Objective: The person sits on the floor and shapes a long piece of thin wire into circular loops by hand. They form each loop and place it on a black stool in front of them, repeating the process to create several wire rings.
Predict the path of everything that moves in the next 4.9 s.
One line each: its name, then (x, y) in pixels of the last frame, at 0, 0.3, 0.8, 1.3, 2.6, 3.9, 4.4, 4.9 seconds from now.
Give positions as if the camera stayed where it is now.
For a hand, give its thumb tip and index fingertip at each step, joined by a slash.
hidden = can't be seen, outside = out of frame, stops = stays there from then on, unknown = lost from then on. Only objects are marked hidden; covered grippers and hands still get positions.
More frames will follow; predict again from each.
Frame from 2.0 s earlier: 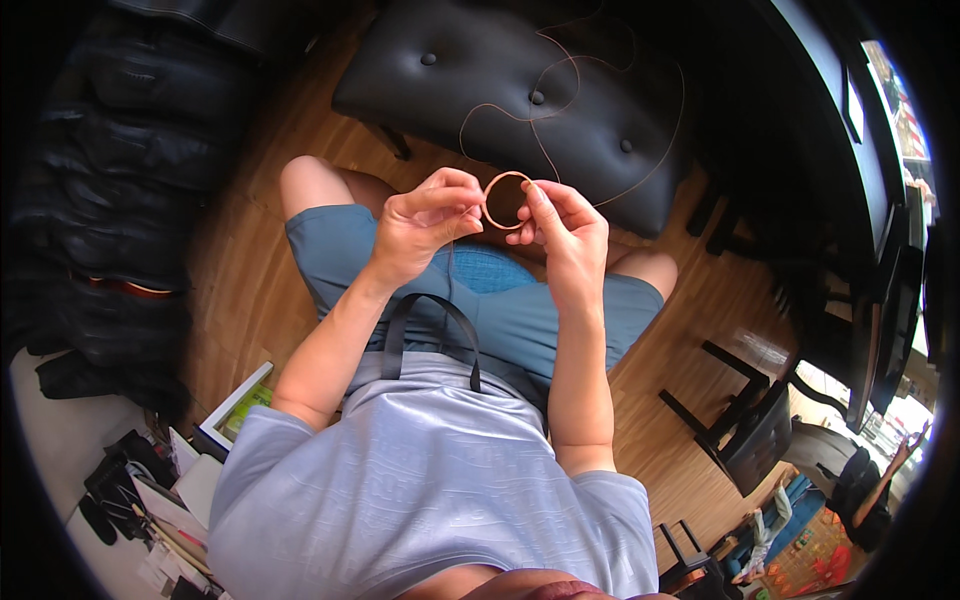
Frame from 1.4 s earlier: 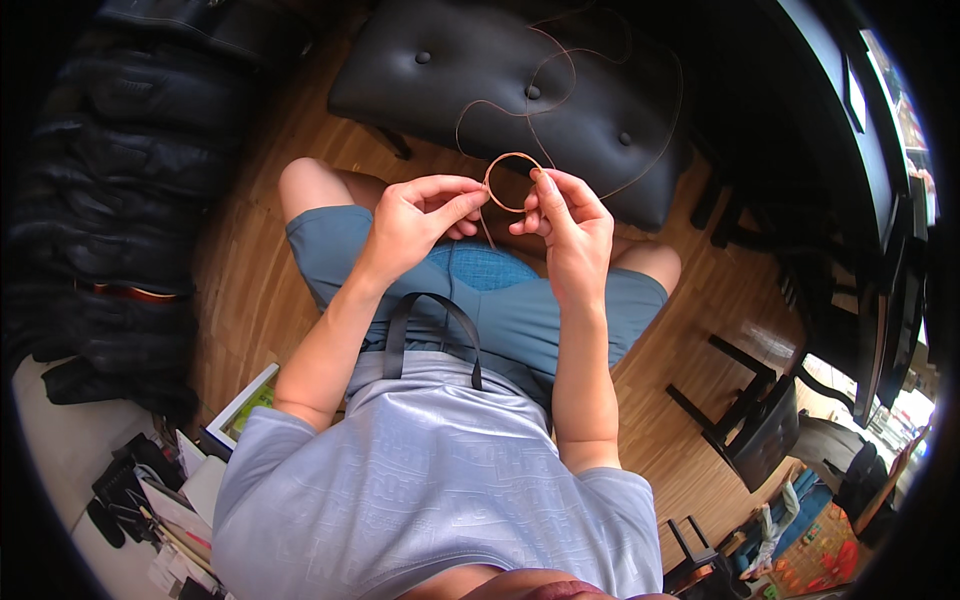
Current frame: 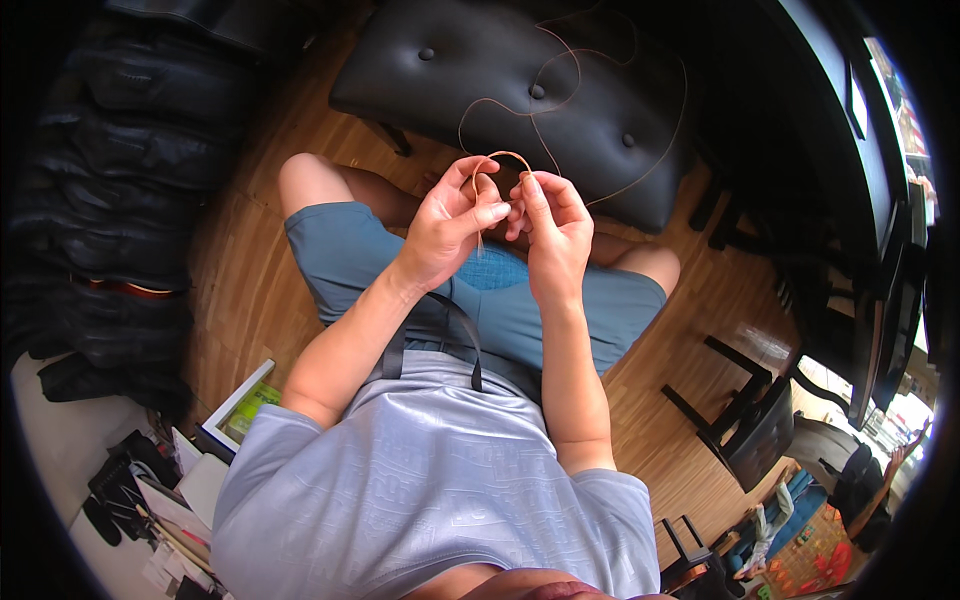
thin copper wire: (502, 177) (504, 179) (504, 167) (486, 205) (495, 201) (443, 36) stops
thin copper wire: (537, 112) (537, 112) (537, 112) (537, 112) (537, 112) (545, 57) (607, 64) (387, 111)
left hand: (497, 204)/(500, 167) (501, 202)/(501, 175) (489, 186)/(501, 172) (508, 207)/(497, 142) (511, 217)/(514, 169) (543, 4)/(552, 12) (503, 101)/(522, 123) (237, 52)/(271, 28)
right hand: (531, 182)/(523, 176) (534, 181)/(525, 174) (536, 184)/(536, 168) (521, 194)/(514, 183) (535, 195)/(531, 181) (556, 229)/(557, 216) (610, 236)/(636, 227) (485, 209)/(473, 212)

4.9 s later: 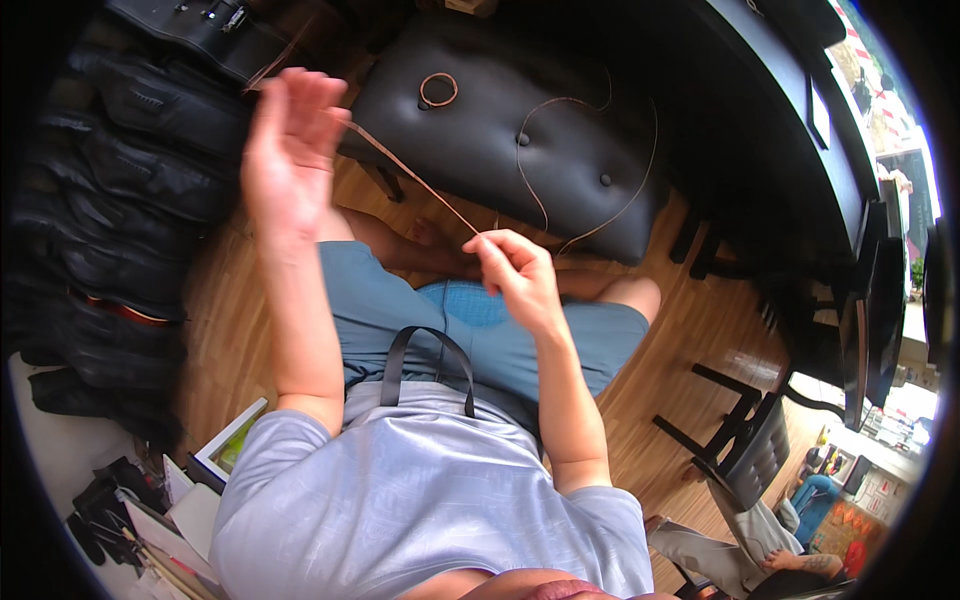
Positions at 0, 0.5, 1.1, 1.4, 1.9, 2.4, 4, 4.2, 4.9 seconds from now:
thin copper wire: (393, 157) (292, 245) (331, 261) (407, 284) (486, 273) (468, 271) (461, 271) (477, 268) (487, 263)
left hand: (263, 92)/(294, 72) (77, 267)/(83, 255) (190, 259)/(201, 258) (269, 229)/(267, 237) (466, 259)/(476, 248) (472, 293)/(469, 294) (457, 294)/(462, 290) (453, 308)/(453, 304) (472, 293)/(472, 296)
right hand: (477, 247)/(466, 250) (438, 262)/(440, 257) (481, 267)/(471, 281) (452, 294)/(450, 311) (530, 291)/(530, 321) (485, 269)/(472, 249) (471, 286)/(458, 252) (466, 294)/(459, 269) (503, 263)/(485, 253)

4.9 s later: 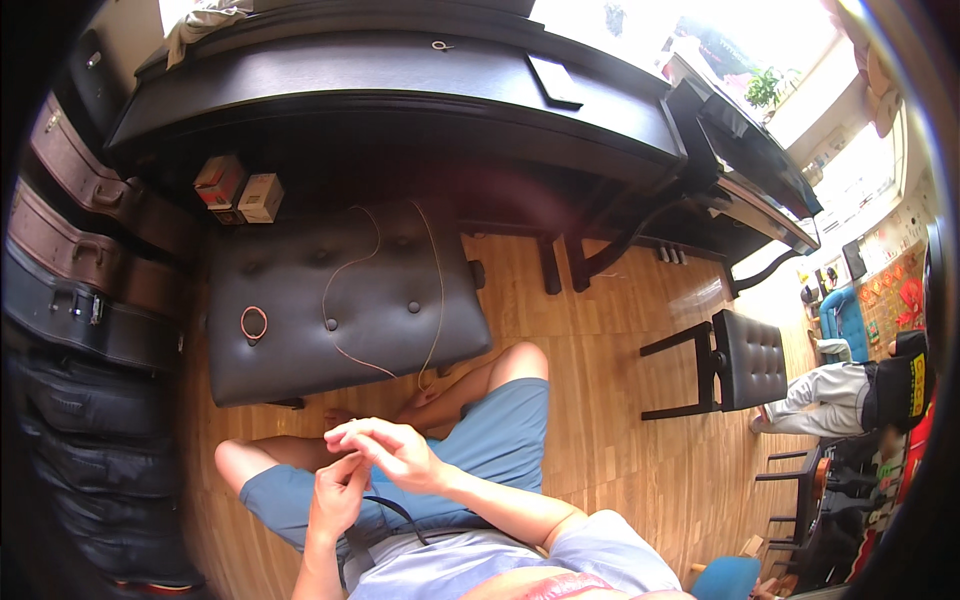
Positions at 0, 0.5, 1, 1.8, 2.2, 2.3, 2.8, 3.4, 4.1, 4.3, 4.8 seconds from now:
thin copper wire: (360, 439) (368, 469) (361, 453) (344, 451) (355, 452) (354, 453) (361, 450) (358, 445) (359, 443) (353, 439) (361, 442)
left hand: (366, 465)/(371, 466) (358, 473)/(358, 462) (345, 445)/(350, 456) (335, 447)/(336, 441) (344, 443)/(343, 434) (345, 443)/(344, 434) (351, 438)/(354, 431) stops
right hand: (357, 440)/(342, 440) (375, 483)/(388, 498) (364, 456)/(367, 458) (363, 453)/(361, 454) (370, 443)/(373, 440) (371, 446)/(372, 445) (368, 448)/(371, 441) (374, 439)/(358, 424) (368, 436)/(370, 432) (372, 437)/(365, 424) (378, 447)/(369, 433)

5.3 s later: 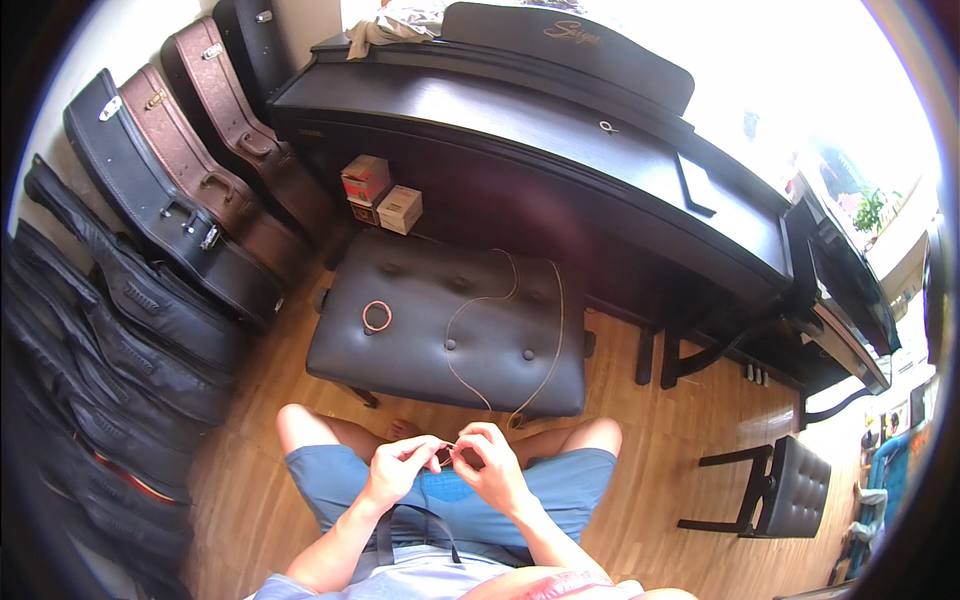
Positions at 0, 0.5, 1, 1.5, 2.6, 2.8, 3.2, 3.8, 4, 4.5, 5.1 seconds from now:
thin copper wire: (446, 453) (439, 450) (438, 449) (438, 451) (448, 441) (456, 443) (455, 439) (413, 413) (411, 412) (422, 443) (432, 455)
left hand: (433, 447)/(444, 444) (428, 440)/(441, 440) (421, 432)/(436, 437) (426, 439)/(437, 439) (430, 440)/(441, 436) (440, 447)/(449, 442) (444, 455)/(450, 446) (393, 423)/(408, 415) (384, 420)/(401, 412) (403, 429)/(417, 428) (421, 438)/(430, 439)
right hand: (457, 452)/(461, 445) (452, 455)/(453, 443) (449, 453)/(447, 443) (448, 451)/(443, 448) (466, 442)/(461, 436) (468, 437)/(466, 430) (465, 432)/(464, 423) (456, 449)/(452, 466) (443, 449)/(421, 452) (455, 445)/(443, 442) (438, 456)/(438, 433)

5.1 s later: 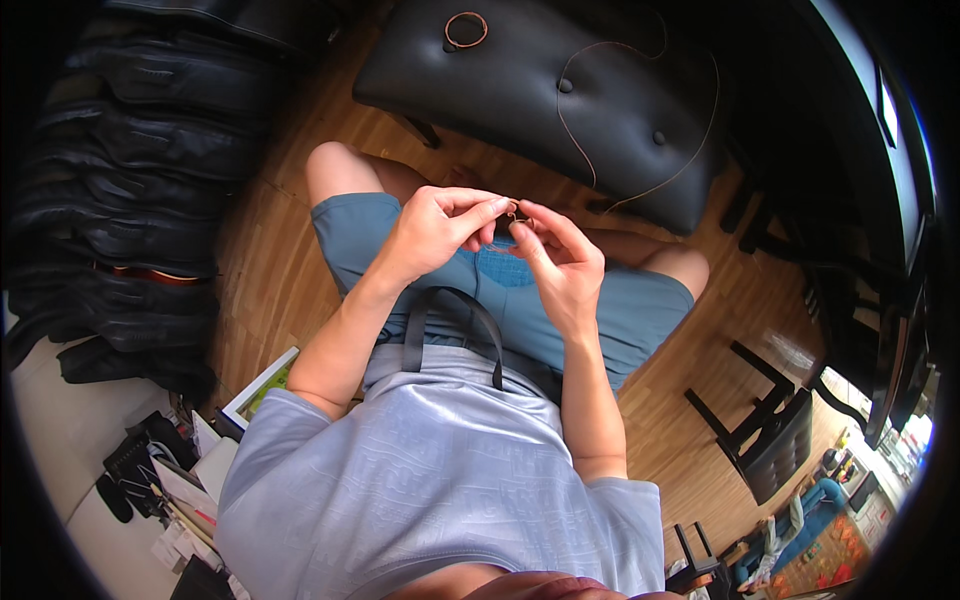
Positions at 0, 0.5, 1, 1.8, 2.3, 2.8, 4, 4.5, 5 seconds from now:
thin copper wire: (507, 228) (510, 225) (513, 231) (511, 244) (512, 249) (514, 219) (529, 215) (518, 12) (541, 22)
left hand: (497, 201)/(509, 204) (497, 205)/(510, 203) (500, 210)/(516, 204) (506, 228)/(513, 237) (504, 227)/(513, 234) (501, 201)/(497, 172) (504, 212)/(509, 193) (500, 14)/(492, 1) (553, 6)/outside
right hand: (516, 233)/(524, 200) (574, 210)/(565, 203) (538, 233)/(530, 227) (515, 244)/(519, 223) (544, 216)/(548, 203) (536, 222)/(529, 214) (552, 214)/(543, 208) (564, 235)/(564, 219) (565, 233)/(565, 218)

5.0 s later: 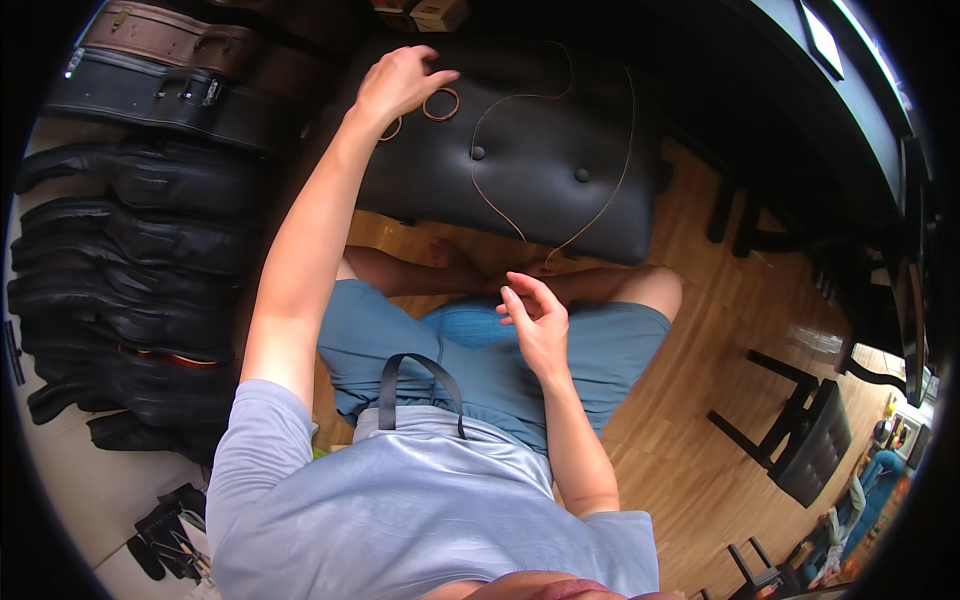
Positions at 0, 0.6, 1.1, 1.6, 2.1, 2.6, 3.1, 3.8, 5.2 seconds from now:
thin copper wire: (475, 132) (486, 185) (506, 211) (433, 240) (431, 292) (496, 252) (458, 298) (490, 289) (509, 262)
left hand: (459, 80)/(432, 58) (560, 105)/(559, 125) (497, 223)/(505, 228) (423, 223)/(444, 232) (449, 307)/(455, 298) (443, 270)/(454, 260) (454, 318)/(459, 305) (474, 311)/(477, 304) (472, 315)/(488, 317)
right hand: (506, 291)/(509, 276) (541, 274)/(533, 260) (459, 118)/(458, 113) (425, 274)/(425, 274) (434, 287)/(445, 277) (546, 279)/(518, 299) (464, 306)/(459, 296) (488, 294)/(463, 265) (474, 285)/(470, 266)

